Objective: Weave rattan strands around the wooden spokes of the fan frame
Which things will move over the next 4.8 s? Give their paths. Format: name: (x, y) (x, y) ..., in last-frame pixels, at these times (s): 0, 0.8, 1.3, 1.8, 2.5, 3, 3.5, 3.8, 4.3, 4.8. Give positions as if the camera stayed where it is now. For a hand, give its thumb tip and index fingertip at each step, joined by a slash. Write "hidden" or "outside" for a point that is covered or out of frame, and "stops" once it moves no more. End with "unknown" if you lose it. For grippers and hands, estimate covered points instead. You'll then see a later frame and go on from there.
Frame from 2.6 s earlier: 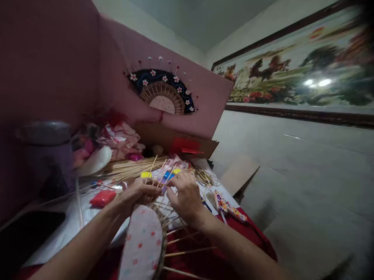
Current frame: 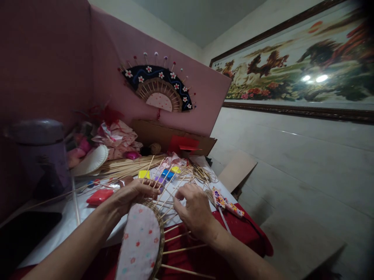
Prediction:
floral fan frame with wooden spokes: (149, 236) (152, 239) (152, 235) (152, 231) stops
thin rattan strand: (173, 198) (177, 199) (177, 196) (173, 190) (166, 182) (163, 180) (174, 178) (175, 188) (174, 188) (171, 191)
left hand: (162, 192)/(163, 187) (162, 202)/(168, 195) (165, 194)/(169, 188) (157, 196)/(164, 183) (158, 195)/(166, 184) (156, 196)/(167, 183) (157, 195)/(163, 183) stops
right hand: (177, 198)/(178, 202) (180, 200)/(181, 205) (179, 197)/(180, 200) (174, 191)/(176, 194) (167, 187)/(162, 180) (166, 185)/(159, 180) (179, 181)/(173, 180) (177, 190)/(177, 192) (176, 190)/(175, 191) (172, 194)/(171, 195)

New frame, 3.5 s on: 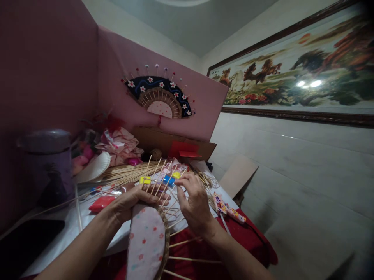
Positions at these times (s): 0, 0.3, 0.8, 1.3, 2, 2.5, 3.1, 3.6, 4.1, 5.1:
flower-patterned hot glue gun: (226, 208) (226, 208) (226, 208) (226, 208) (224, 205) (224, 206) (228, 193) (194, 195) (191, 192) (195, 200)
thin rattan strand: (175, 184) (177, 193) (176, 194) (173, 197) (181, 214) (182, 215) (182, 215) (180, 213) stops
right hand: (180, 187)/(175, 185) (178, 196)/(179, 198) (177, 195)/(177, 197) (173, 200)/(172, 201) (229, 202)/(226, 201) (229, 212)/(224, 203) (226, 198)/(225, 191) (192, 202)/(199, 222) (188, 198)/(193, 216) (197, 200)/(188, 189)

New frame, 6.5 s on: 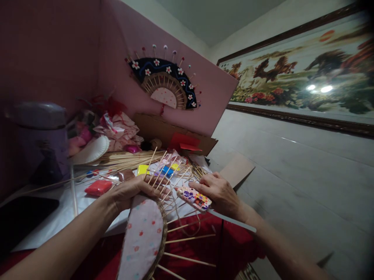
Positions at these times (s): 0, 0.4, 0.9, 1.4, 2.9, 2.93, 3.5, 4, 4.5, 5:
flower-patterned hot glue gun: (195, 198) (203, 189) (219, 201) (217, 202) (228, 207) stops
thin rattan strand: (176, 208) (176, 207) (176, 208) (176, 208) (179, 192) (179, 192) (179, 190) (176, 190) stops
right hand: (200, 191)/(190, 184) (204, 190)/(198, 177) (227, 206)/(220, 195) (225, 208)/(218, 197) (179, 193)/(180, 196) (179, 193)/(180, 196) (182, 195)/(178, 196) (182, 198)/(175, 194) stops

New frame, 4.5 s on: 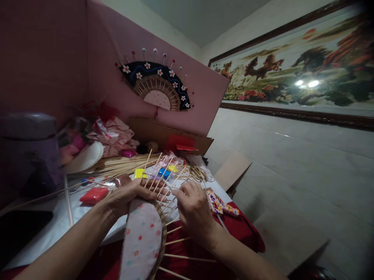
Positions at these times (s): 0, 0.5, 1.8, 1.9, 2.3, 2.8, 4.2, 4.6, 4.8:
floral fan frame with wooden spokes: (151, 233) (151, 233) (151, 233) (151, 232) (150, 232) (147, 226) (144, 225) (144, 226) (145, 228)
thin rattan strand: (173, 191) (173, 191) (173, 191) (178, 193) (195, 205) (195, 211) (202, 192) (208, 181) (208, 169)
left hand: (158, 197)/(165, 186) (158, 198)/(164, 186) (158, 198)/(164, 185) (159, 197)/(164, 184) (156, 195)/(162, 182) (149, 186)/(156, 175) (146, 185)/(153, 173) (148, 187)/(155, 175) (151, 190)/(158, 178)
right hand: (179, 199)/(172, 196) (180, 199)/(172, 194) (178, 195)/(172, 194) (183, 194)/(176, 193) (199, 200)/(199, 208) (206, 212)/(205, 215) (209, 192)/(209, 196) (216, 175)/(215, 179) (218, 165)/(216, 168)

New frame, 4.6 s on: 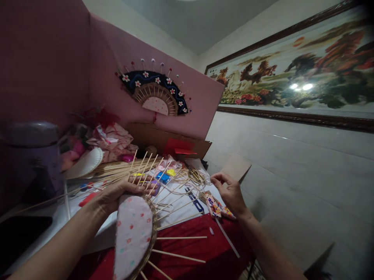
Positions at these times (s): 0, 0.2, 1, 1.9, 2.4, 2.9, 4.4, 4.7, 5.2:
floral fan frame with wooden spokes: (142, 229) (143, 231) (144, 233) (144, 231) (144, 231) (146, 226) (148, 225) stops
thin rattan strand: (205, 184) (205, 173) (192, 175) (206, 196) (200, 186) (187, 200) (179, 196) (179, 197) (174, 199)
right hand: (212, 178)/(211, 182) (214, 168)/(212, 171) (193, 174)/(196, 176) (217, 191)/(217, 194) (204, 186)/(204, 190) (188, 220)/(186, 218) (182, 196)/(181, 202) (181, 197)/(179, 205) (175, 203)/(175, 209)

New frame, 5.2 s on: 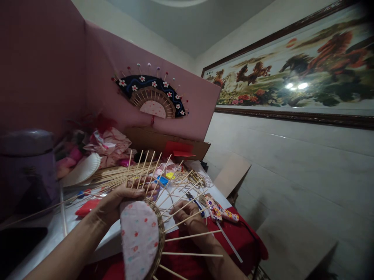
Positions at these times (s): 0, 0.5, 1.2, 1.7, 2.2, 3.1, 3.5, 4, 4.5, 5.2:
floral fan frame with wooden spokes: (148, 233) (148, 232) (147, 233) (147, 233) (148, 236) (148, 237) (147, 238) (146, 241) stops
flower-patterned hot glue gun: (219, 211) (219, 211) (218, 209) (215, 208) (217, 209) (229, 187) (226, 187) (199, 208) (185, 211) (190, 217)
thin rattan strand: (173, 204) (172, 209) (170, 208) (169, 208) (170, 207) (170, 207) (170, 208) (170, 211) stops
left hand: (147, 194)/(154, 178) (146, 192)/(154, 175) (146, 191)/(153, 177) (147, 192)/(153, 179) (148, 193)/(155, 181) (149, 195)/(155, 184) (149, 197)/(156, 184) (150, 201)/(158, 188) stops
right hand: (174, 208)/(174, 214) (193, 208)/(188, 208) (224, 216)/(225, 211) (222, 215)/(224, 209) (225, 217)/(222, 208) (231, 198)/(225, 198) (231, 195)/(221, 203) (208, 218)/(202, 211) (202, 212)/(195, 208) (206, 218)/(201, 210)

